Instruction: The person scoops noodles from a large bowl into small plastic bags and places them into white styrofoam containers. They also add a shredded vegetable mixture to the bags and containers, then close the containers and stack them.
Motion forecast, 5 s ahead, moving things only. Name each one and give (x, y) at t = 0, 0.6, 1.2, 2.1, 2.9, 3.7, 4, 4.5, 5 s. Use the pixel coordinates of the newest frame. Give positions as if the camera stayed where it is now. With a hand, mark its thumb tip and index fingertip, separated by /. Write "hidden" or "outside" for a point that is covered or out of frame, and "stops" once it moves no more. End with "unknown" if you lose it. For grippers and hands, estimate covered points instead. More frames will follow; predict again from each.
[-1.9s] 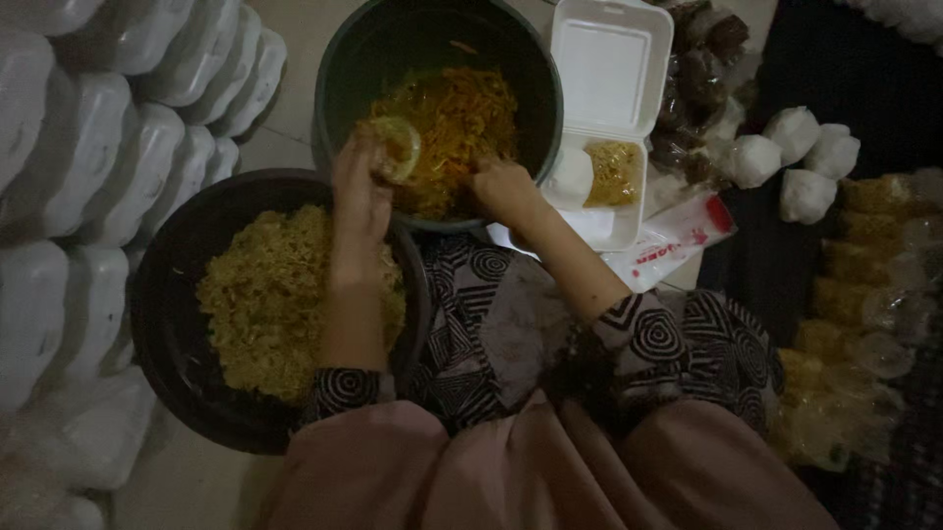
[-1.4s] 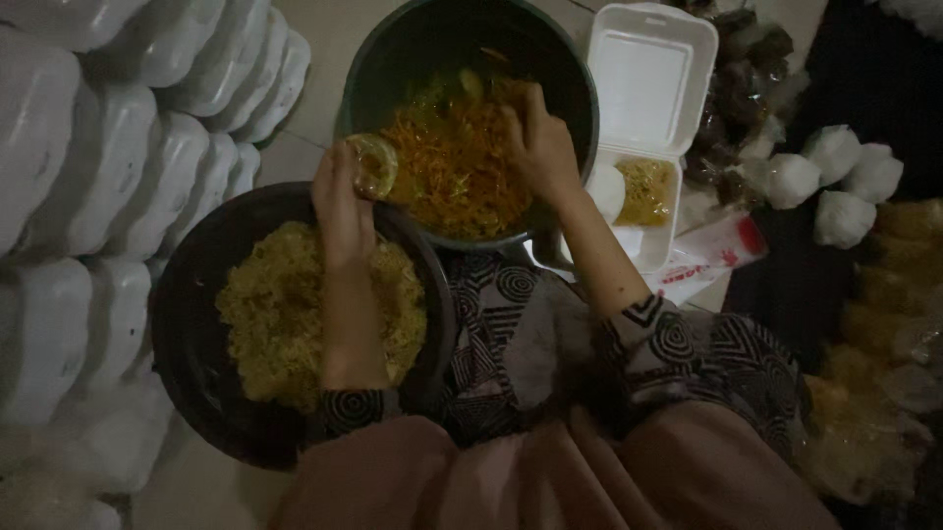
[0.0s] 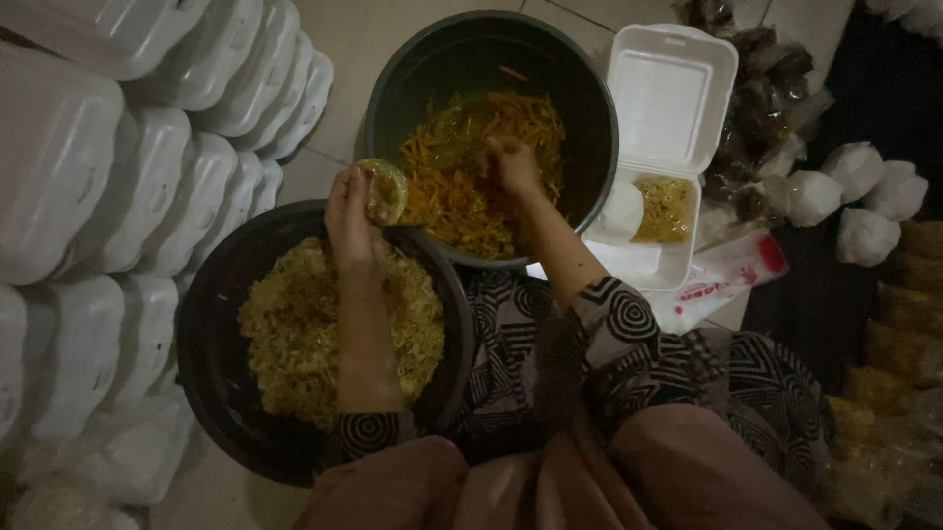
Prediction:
small clear bag of shredded vegetables: (383, 193) (395, 183) (456, 164) (535, 190) (521, 178) (599, 234) (697, 296) (799, 360) (801, 358)
pale plastic spoon: (489, 159) (503, 133) (543, 123) hidden (633, 180) hidden hidden hidden hidden
checkered cloth rag: hidden hidden hidden (644, 421) (644, 421) (644, 421) (644, 421) (644, 421) (649, 395)
left hand: (354, 168)/(369, 175) (369, 157)/(389, 155) (421, 147)/(437, 138) (507, 158)/(504, 158) (497, 155)/(499, 154) (593, 217)/(578, 180) (677, 252)/(656, 204) (689, 316)/(673, 276) (632, 356)/(617, 348)
right hand: (491, 139)/(486, 146) (536, 111)/(528, 123) (591, 89)/(574, 104) (579, 214)/(582, 184) (708, 178)/(695, 176) (646, 224)/(612, 215) (760, 276)/(783, 237) (883, 345)/(910, 306) (868, 354)/(890, 317)

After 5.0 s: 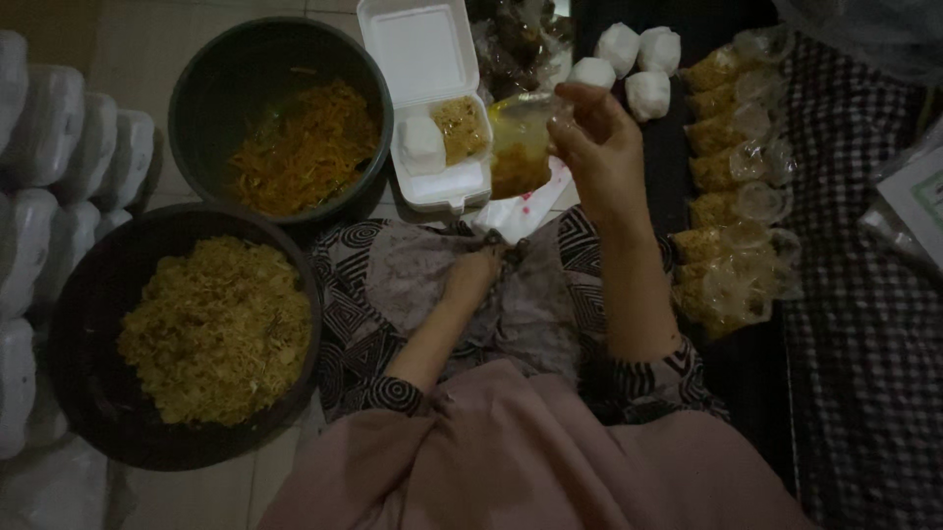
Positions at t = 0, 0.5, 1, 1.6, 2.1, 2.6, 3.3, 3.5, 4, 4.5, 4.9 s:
small clear bag of shredded vegetables: (520, 150) (493, 172) (462, 160) (477, 181) (498, 184) (505, 193) (519, 183) (518, 195) (466, 158) (519, 194) (535, 167)
checkered cloth rag: (516, 277) (498, 272) (490, 280) (499, 273) stops
left hand: (499, 254)/(489, 255) (478, 172)/(486, 163) (440, 142)/(467, 143) (461, 172)/(474, 171) (500, 200)/(505, 188) (514, 191)/(521, 188) (492, 190)/(547, 204) (500, 179)/(517, 178) (496, 175)/(509, 187) (499, 204)/(504, 177) (527, 178)/(526, 133)
right hand: (553, 122)/(559, 87) (569, 131)/(548, 117) (497, 274)/(499, 238) (537, 107)/(539, 92) (506, 112)/(488, 120) (506, 122)/(485, 129) (518, 122)/(520, 117) (527, 174)/(529, 174) (525, 221)/(535, 209) (524, 199)/(526, 184) (543, 148)/(542, 142)

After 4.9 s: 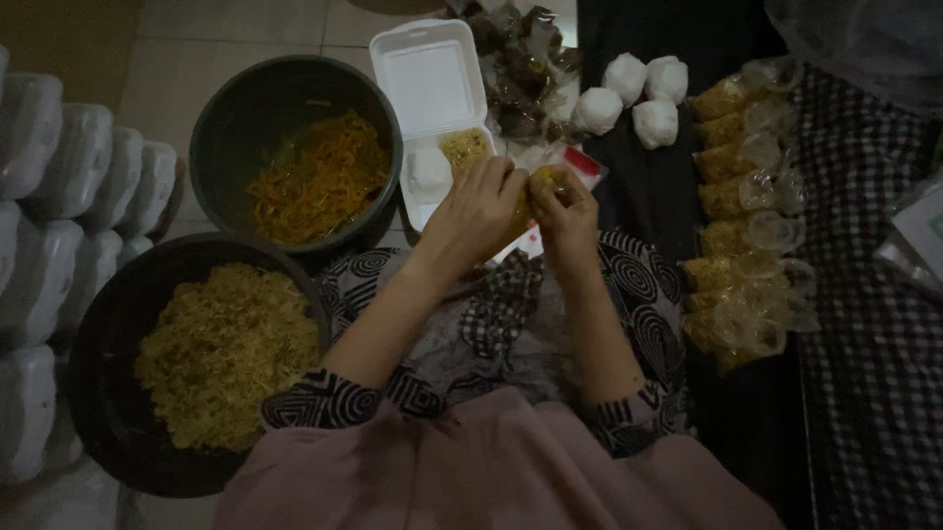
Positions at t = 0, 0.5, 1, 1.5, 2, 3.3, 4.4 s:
small clear bag of shredded vegetables: (530, 202) (526, 233) (503, 265) (509, 252) (512, 259) (483, 252) (470, 227)
left hand: (522, 212)/(520, 170) (518, 247)/(529, 227) (508, 254)/(500, 221) (506, 250)/(501, 215) (508, 249)/(504, 226) (477, 222)/(494, 218) (452, 206)/(459, 208)
right hand: (538, 183)/(538, 176) (525, 216)/(533, 214) (511, 253)/(514, 232) (514, 248)/(517, 234) (517, 257)/(522, 244) (487, 206)/(493, 209) (472, 245)/(476, 201)

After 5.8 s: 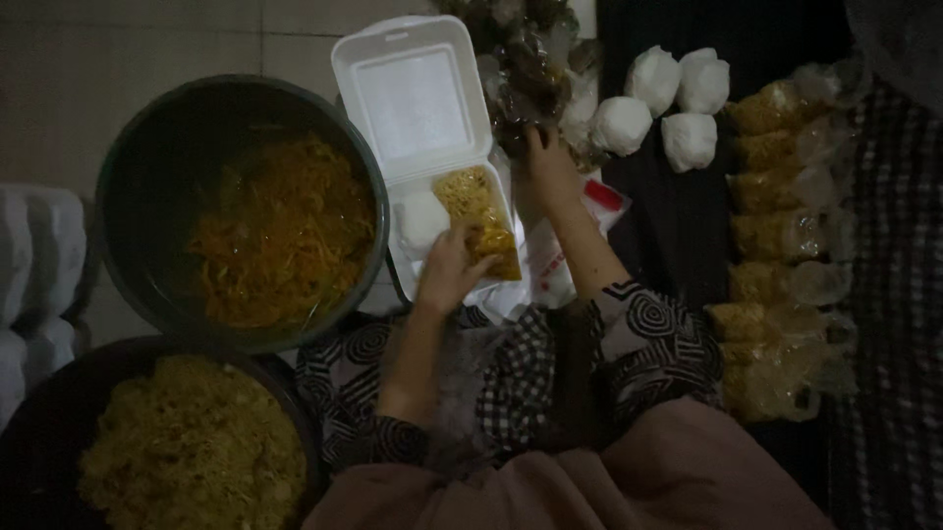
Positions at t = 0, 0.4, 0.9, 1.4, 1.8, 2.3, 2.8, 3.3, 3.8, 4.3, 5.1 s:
white styrofoam clamshell container: (433, 168) (433, 168) (433, 168) (433, 168) (433, 168) (433, 168) (440, 168) (482, 152) (478, 178) (478, 207) (476, 196)
small bag of dark brown food: (525, 141) (540, 148) (541, 191) (439, 257) (444, 265) (446, 257) (446, 258) (450, 230) (445, 221) (446, 229) (447, 243)
left hand: (497, 259)/(472, 222) (503, 274)/(473, 225) (458, 243)/(441, 206) (420, 248)/(415, 234) (456, 279)/(427, 248) (445, 263)/(431, 245) (450, 274)/(435, 246) (446, 245)/(448, 211) (444, 237)/(434, 203) (450, 257)/(435, 224) (462, 263)/(448, 229)
right hand: (523, 168)/(531, 131) (548, 148)/(547, 136) (573, 188)/(549, 176) (464, 262)/(472, 242) (459, 289)/(461, 257) (463, 260)/(462, 237) (478, 147)/(497, 123) (529, 146)/(552, 133) (539, 163)/(536, 131) (506, 168)/(520, 169) (521, 126)/(515, 149)

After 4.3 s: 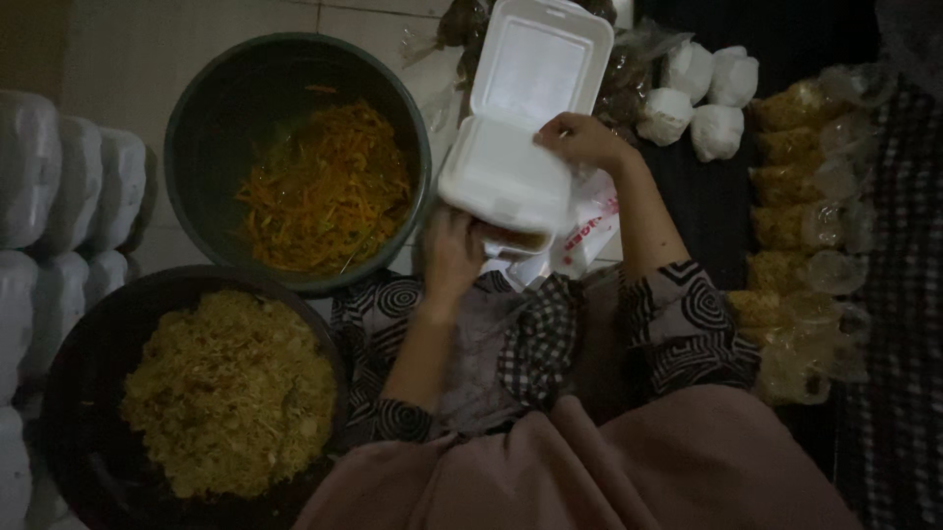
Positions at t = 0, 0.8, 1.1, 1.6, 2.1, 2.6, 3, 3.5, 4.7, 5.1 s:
white styrofoam clamshell container: (507, 183) (506, 171) (504, 171) (491, 194) (497, 196) (523, 239) (456, 330) (445, 341) (398, 298) (235, 176)
left hand: (480, 230)/(466, 196) (493, 236)/(479, 202) (493, 209)/(452, 172) (471, 260)/(437, 230) (473, 254)/(443, 223) (453, 292)/(460, 275) (400, 397)/(393, 382) (400, 422)/(382, 393) (328, 386)/(342, 355) (173, 267)/(197, 242)
right hand: (539, 143)/(552, 145) (557, 100)/(548, 125) (554, 103)/(544, 117) (521, 181)/(532, 135) (531, 195)/(539, 140) (573, 240)/(556, 199) (507, 322)/(485, 281) (490, 332)/(478, 296) (429, 253)/(403, 258) (399, 221)/(406, 221)

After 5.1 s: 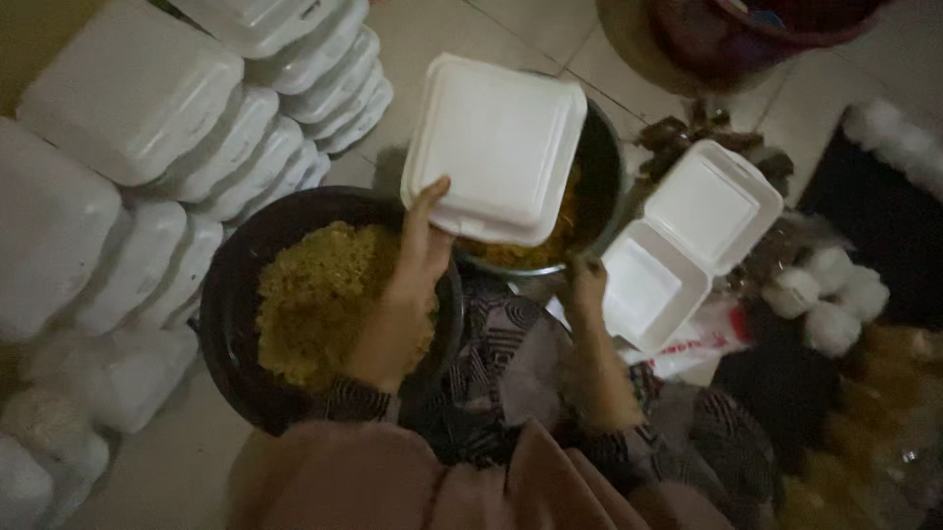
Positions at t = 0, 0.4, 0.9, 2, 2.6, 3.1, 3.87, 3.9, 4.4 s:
white styrofoam clamshell container: (494, 150) (456, 46) (432, 36) (416, 34) stops
green bowl of shredded vegetables: (523, 174) (563, 185) (576, 195) (578, 170) (575, 166) (579, 181) (533, 188) (533, 185) (574, 183)
black bowl of noodles: (330, 314) (330, 314) (330, 314) (330, 314) (345, 346) (342, 341) (343, 330) stops
left hand: (440, 185)/(447, 178) (432, 72)/(437, 75) (428, 48)/(416, 53) (440, 58)/(436, 49) (258, 396)/(203, 380) (261, 415)/(184, 427) (609, 330)/(609, 296) (625, 326)/(627, 293) (728, 336)/(734, 315)
right hand: (571, 255)/(572, 258) (616, 266)/(622, 270) (628, 264)/(633, 275) (619, 252)/(619, 253) (592, 288)/(589, 282) (580, 274)/(614, 265) (745, 336)/(740, 289) (781, 339)/(776, 289) outside

